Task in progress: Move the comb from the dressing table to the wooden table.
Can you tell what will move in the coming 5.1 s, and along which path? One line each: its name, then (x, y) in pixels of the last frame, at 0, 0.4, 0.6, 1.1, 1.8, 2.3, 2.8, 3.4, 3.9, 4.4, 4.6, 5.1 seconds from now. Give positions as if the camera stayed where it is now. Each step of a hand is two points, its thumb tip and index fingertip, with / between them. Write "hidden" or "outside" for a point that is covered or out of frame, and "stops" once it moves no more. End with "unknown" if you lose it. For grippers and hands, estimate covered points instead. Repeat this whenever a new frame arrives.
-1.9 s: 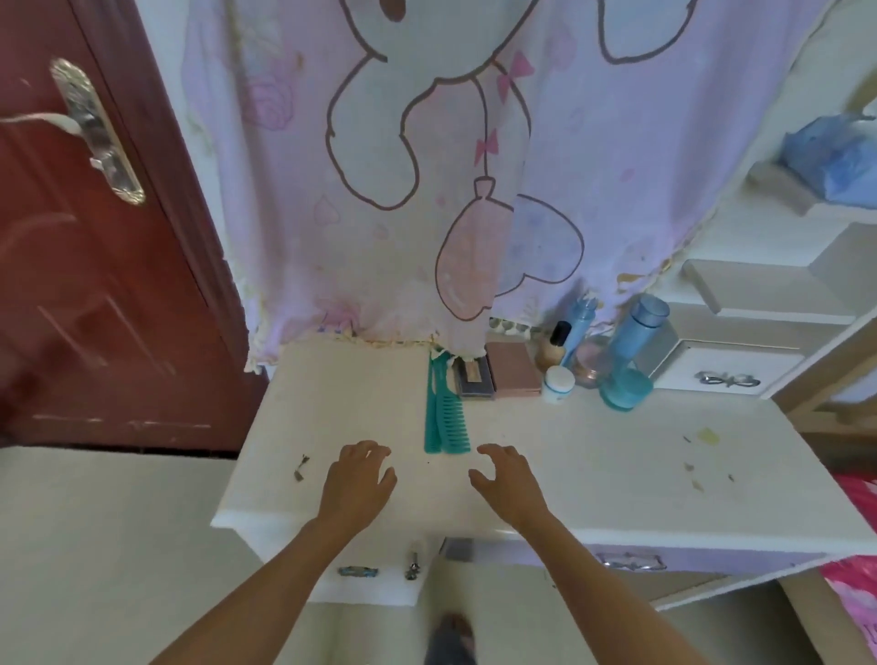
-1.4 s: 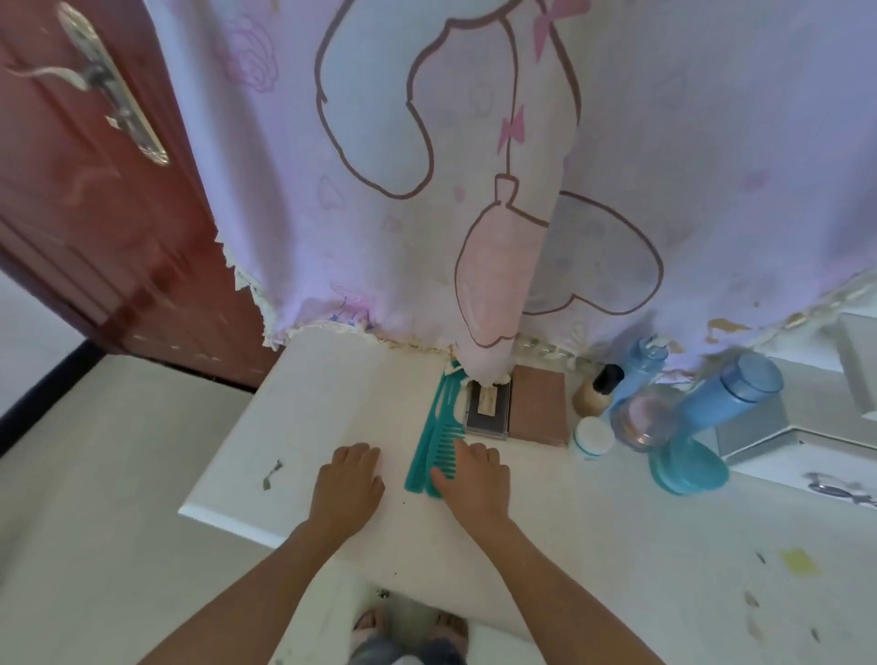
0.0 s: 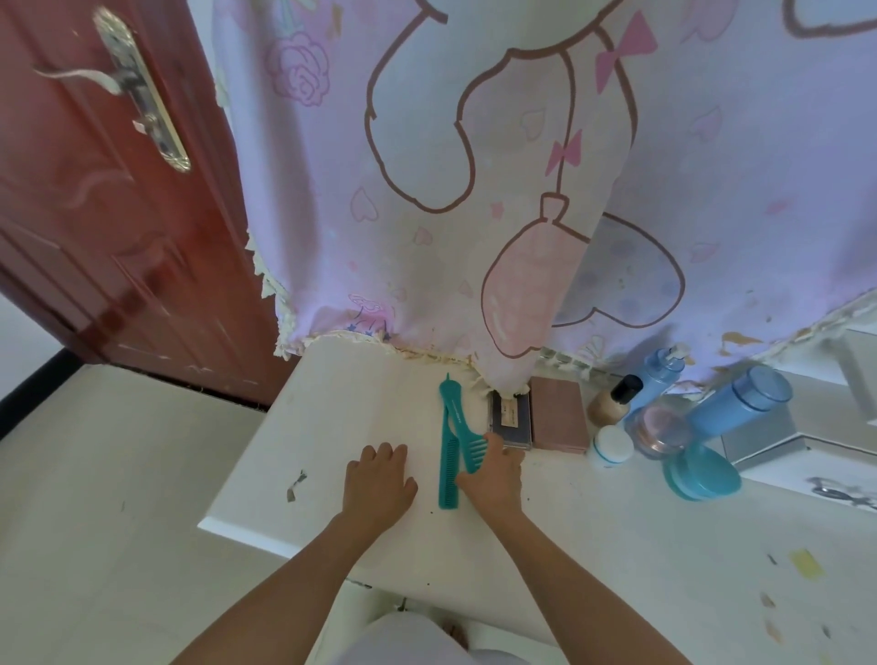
teal wide-tooth comb: (466, 433) (503, 431) (526, 434) (505, 433) (217, 545) outside hidden hidden hidden hidden hidden hidden
teal rat-tail comb: (448, 446) (445, 433) (445, 432) (449, 416) (83, 655) outside hidden hidden hidden hidden hidden hidden
left hand: (411, 465)/(401, 440) (468, 461)/(443, 439) (460, 457)/(446, 425) (451, 450)/(436, 440) outside outside unknown
right hand: (457, 477)/(479, 442) (511, 482)/(514, 434) (529, 485)/(539, 435) (516, 484)/(524, 433) (270, 576)/(239, 520) outside unknown

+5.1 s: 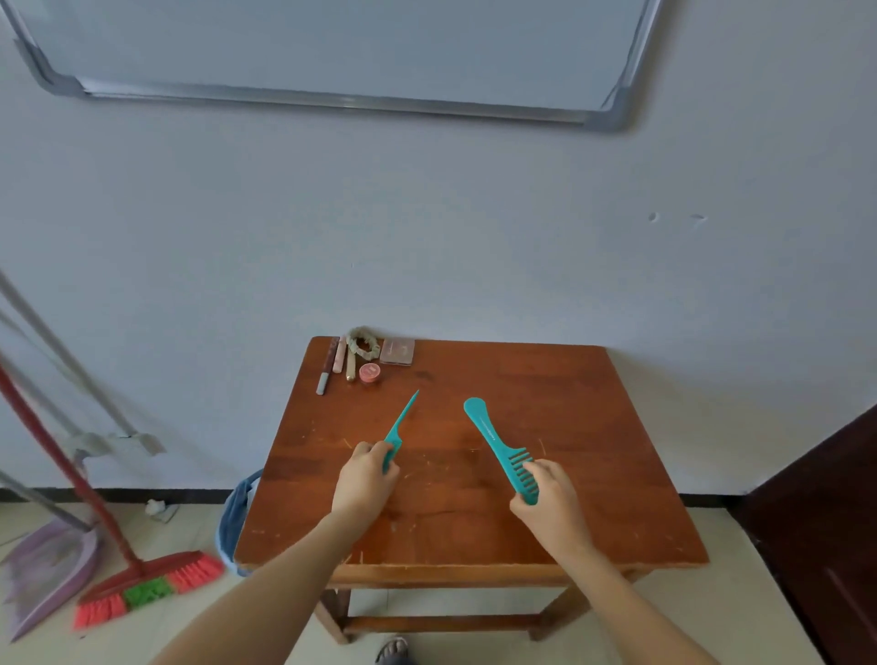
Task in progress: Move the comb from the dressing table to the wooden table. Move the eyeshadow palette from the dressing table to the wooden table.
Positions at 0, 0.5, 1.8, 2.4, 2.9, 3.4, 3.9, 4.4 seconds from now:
teal wide-tooth comb: (503, 451) (486, 415) (423, 374) (420, 389) (420, 389) (420, 389) hidden hidden
teal rat-tail comb: (395, 432) (407, 384) (402, 393) (402, 393) (402, 393) (402, 393) hidden hidden
left hand: (394, 457)/(391, 437) (410, 395)/(405, 388) (361, 431)/(358, 414) (360, 432)/(357, 414) (367, 437)/(358, 421) (380, 439)/(387, 413) outside unknown
right hand: (512, 489)/(524, 454) (493, 444)/(502, 416) (410, 399)/(428, 385) (423, 415)/(434, 394) (452, 452)/(468, 431) (470, 541)/(508, 518) unknown

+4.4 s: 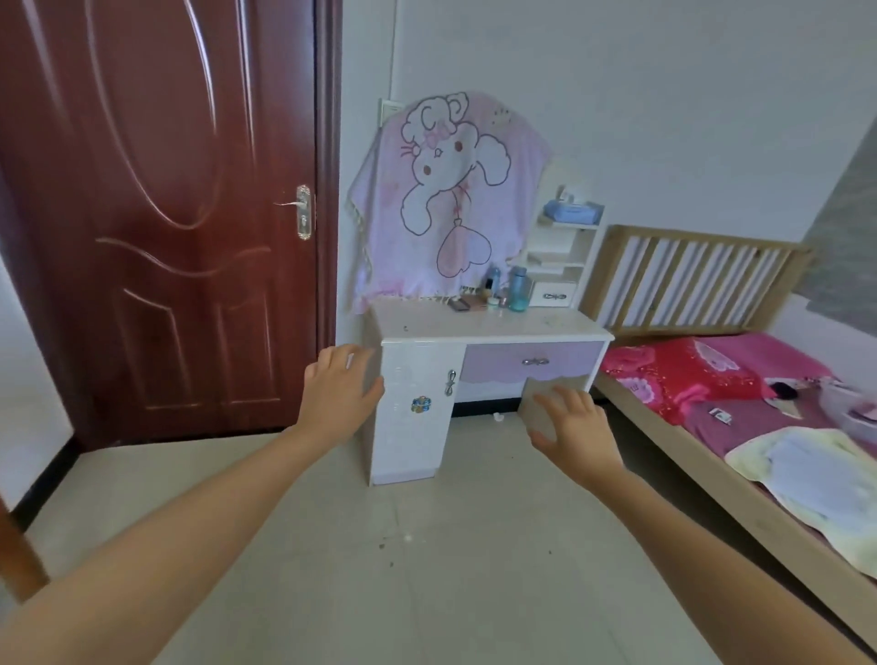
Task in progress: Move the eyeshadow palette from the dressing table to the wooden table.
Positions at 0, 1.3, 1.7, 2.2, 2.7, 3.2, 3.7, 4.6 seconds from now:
left hand: (380, 375)/(369, 351) (467, 269)/(461, 257) (485, 279)/(477, 271) (468, 295)/(460, 291) (457, 301)/(450, 303) (446, 306)/(437, 306) (453, 304)/(445, 303) (460, 304)/(442, 303)
right hand: (528, 423)/(534, 384) (535, 282)/(538, 261) (537, 288)/(538, 274) (505, 296)/(502, 286) (485, 304)/(484, 299) (469, 296)/(468, 295) (466, 302)/(467, 298) (473, 300)/(472, 289)

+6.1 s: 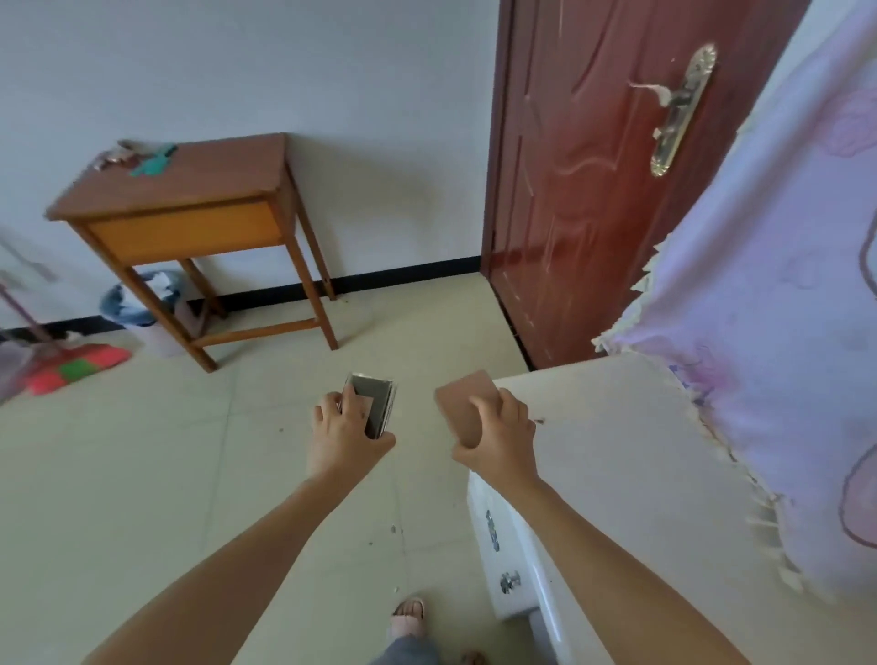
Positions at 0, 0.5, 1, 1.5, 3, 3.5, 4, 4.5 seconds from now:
dark eyeshadow palette with clear lid: (367, 406) (138, 436) outside outside outside (34, 160) (98, 153) (164, 137)
pink-brown eyeshadow palette: (470, 406) (295, 402) outside outside (12, 215) (99, 160) (146, 159) (209, 154)
left hand: (385, 428)/(351, 383) (173, 457)/(124, 414) outside outside outside (50, 167)/(32, 148) (110, 158)/(98, 144) (172, 140)/(163, 133)
right hand: (459, 441)/(472, 395) (285, 444)/(294, 385) outside outside outside/(12, 207) (83, 172)/(100, 152) (129, 165)/(146, 152) (191, 156)/(209, 147)

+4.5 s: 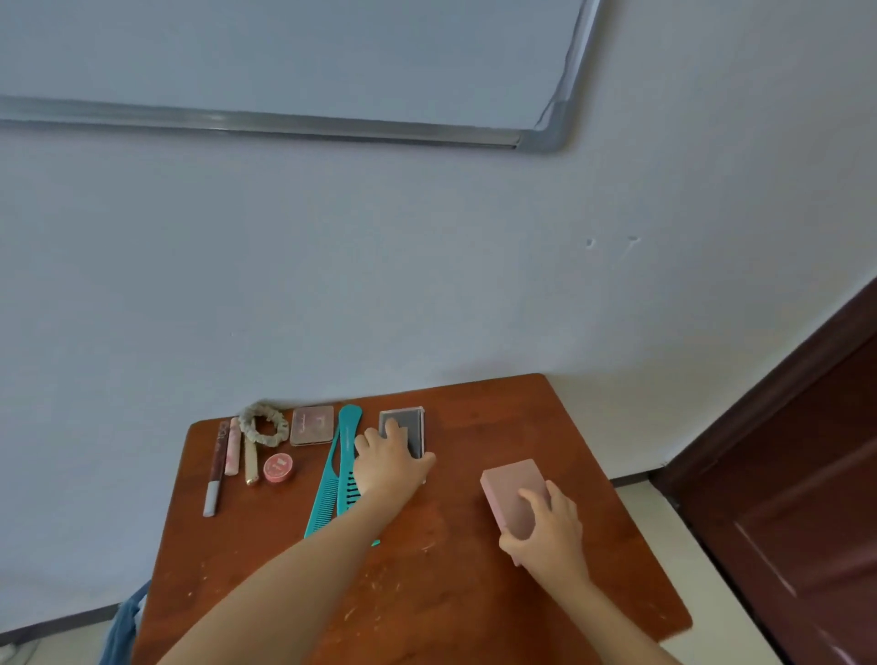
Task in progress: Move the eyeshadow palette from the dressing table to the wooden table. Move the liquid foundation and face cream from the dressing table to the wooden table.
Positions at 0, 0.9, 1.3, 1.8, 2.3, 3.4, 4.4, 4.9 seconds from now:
dark eyeshadow palette with clear lid: (403, 437) (376, 416) (375, 419) (375, 419) (375, 419) hidden hidden hidden
pink-brown eyeshadow palette: (517, 496) (417, 407) (419, 413) (419, 413) (419, 413) hidden hidden hidden
left hand: (425, 449)/(391, 419) (373, 417)/(355, 405) (353, 437)/(338, 416) (339, 425)/(325, 397) (393, 481)/(384, 446) unknown
right hand: (500, 522)/(518, 480) (399, 421)/(420, 396) (405, 411)/(425, 389) (429, 416)/(443, 390) (483, 500)/(500, 471) unknown

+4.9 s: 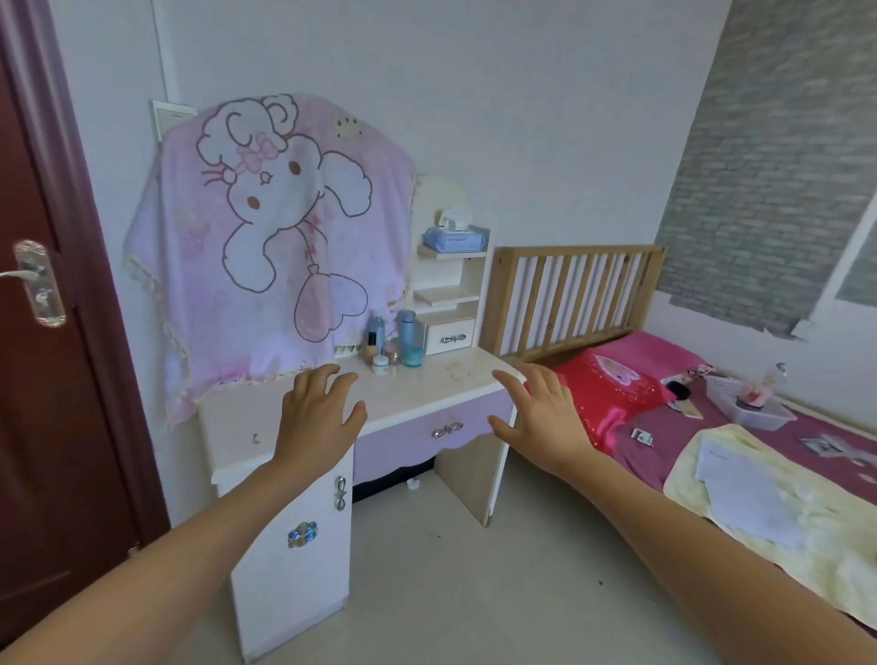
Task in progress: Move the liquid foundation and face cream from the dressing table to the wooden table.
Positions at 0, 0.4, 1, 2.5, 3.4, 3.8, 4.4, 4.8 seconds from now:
liquid foundation bottle with black cap: (370, 348) (370, 348) (370, 348) (370, 348) (371, 348) (370, 350) (344, 362) (333, 389)
small white face cream jar: (380, 365) (380, 365) (380, 365) (380, 365) (393, 352) (392, 359) (375, 360) (356, 377)
left hand: (359, 404)/(349, 383) (381, 324)/(371, 306) (359, 323)/(348, 312) (356, 354)/(349, 356) (378, 347)/(368, 349) (377, 349)/(368, 351) (356, 364)/(346, 354) (344, 388)/(335, 383)
right hand: (488, 414)/(494, 364) (487, 323)/(491, 292) (427, 346)/(426, 325) (372, 363)/(369, 355) (388, 356)/(386, 340) (387, 360)/(385, 348) (374, 364)/(365, 351) (359, 382)/(341, 371)

